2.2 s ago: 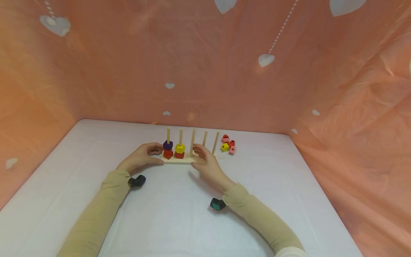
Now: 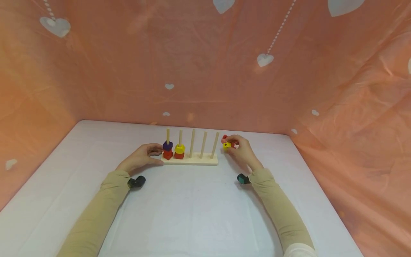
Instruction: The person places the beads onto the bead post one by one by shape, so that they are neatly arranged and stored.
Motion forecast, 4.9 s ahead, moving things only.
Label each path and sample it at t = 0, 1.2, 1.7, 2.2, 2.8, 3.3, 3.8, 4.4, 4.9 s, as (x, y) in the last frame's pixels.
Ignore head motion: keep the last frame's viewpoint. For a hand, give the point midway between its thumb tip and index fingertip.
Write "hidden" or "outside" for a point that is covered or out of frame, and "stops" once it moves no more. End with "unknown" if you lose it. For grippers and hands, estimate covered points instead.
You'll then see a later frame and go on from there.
yellow wooden bead: (227, 146) (189, 123) (180, 127) (180, 136) (180, 143) stops
right hand: (223, 144) (188, 121) (178, 125) (178, 133) (183, 134) (195, 139) (228, 142) (229, 150) (230, 148)

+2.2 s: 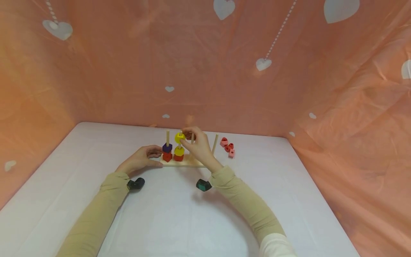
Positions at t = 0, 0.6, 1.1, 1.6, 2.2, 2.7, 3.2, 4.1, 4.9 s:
pink wooden bead: (232, 153) (232, 153) (232, 153) (232, 153) (232, 153) (234, 152) (236, 154) (233, 123) (196, 129)
right hand: (178, 135) (183, 136) (195, 141) (227, 144) (229, 152) (230, 150) (232, 151) (229, 122) (190, 129)

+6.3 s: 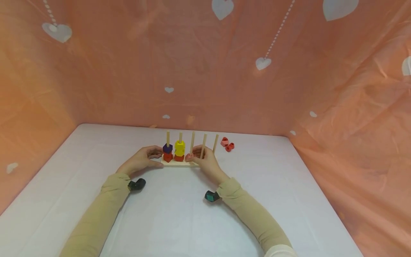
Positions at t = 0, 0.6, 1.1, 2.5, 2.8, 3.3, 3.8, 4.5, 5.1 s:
pink wooden bead: (225, 143) (225, 143) (225, 143) (225, 140) (226, 127) (212, 119) (192, 129) (191, 139) (189, 154)
right hand: (188, 154) (208, 157) (226, 145) (220, 139) (222, 127) (208, 120) (189, 129) (191, 136) (188, 154)

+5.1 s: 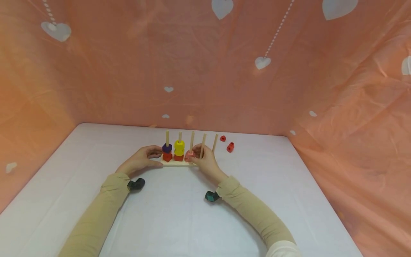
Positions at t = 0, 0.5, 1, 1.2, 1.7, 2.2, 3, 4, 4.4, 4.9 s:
small red bead: (230, 148) (230, 148) (230, 148) (230, 148) (230, 148) (230, 149) (231, 149) (232, 144) (225, 128) (210, 129)
right hand: (188, 154) (194, 156) (214, 165) (224, 159) (232, 147) (227, 148) (226, 150) (229, 144) (223, 129) (206, 130)

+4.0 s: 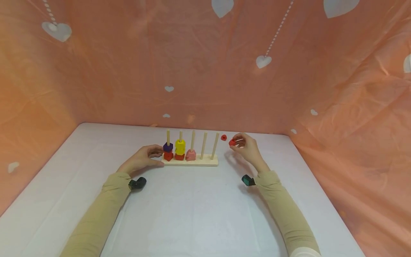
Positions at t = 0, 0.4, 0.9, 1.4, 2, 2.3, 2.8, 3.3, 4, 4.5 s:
small red bead: (232, 143) (226, 127) (210, 128) (206, 131) (204, 147) (202, 156) stops
right hand: (229, 143) (223, 128) (206, 129) (201, 132) (200, 147) (199, 156) (204, 153) (225, 144) (230, 142) (229, 143)

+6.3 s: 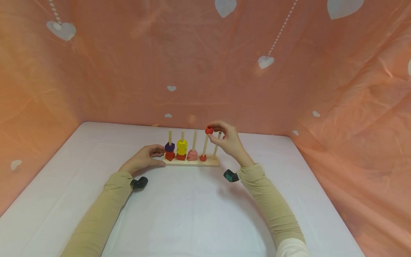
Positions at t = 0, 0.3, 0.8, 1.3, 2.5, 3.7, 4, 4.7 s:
small red bead: (209, 131) (208, 133) (205, 142) (203, 153) stops
small red bead: (224, 137) (224, 137) (224, 137) (224, 137) (224, 137) (226, 143) (228, 144) (233, 127)
right hand: (206, 131) (204, 134) (203, 141) (200, 155) (226, 139) (222, 144) (225, 144) (228, 128)

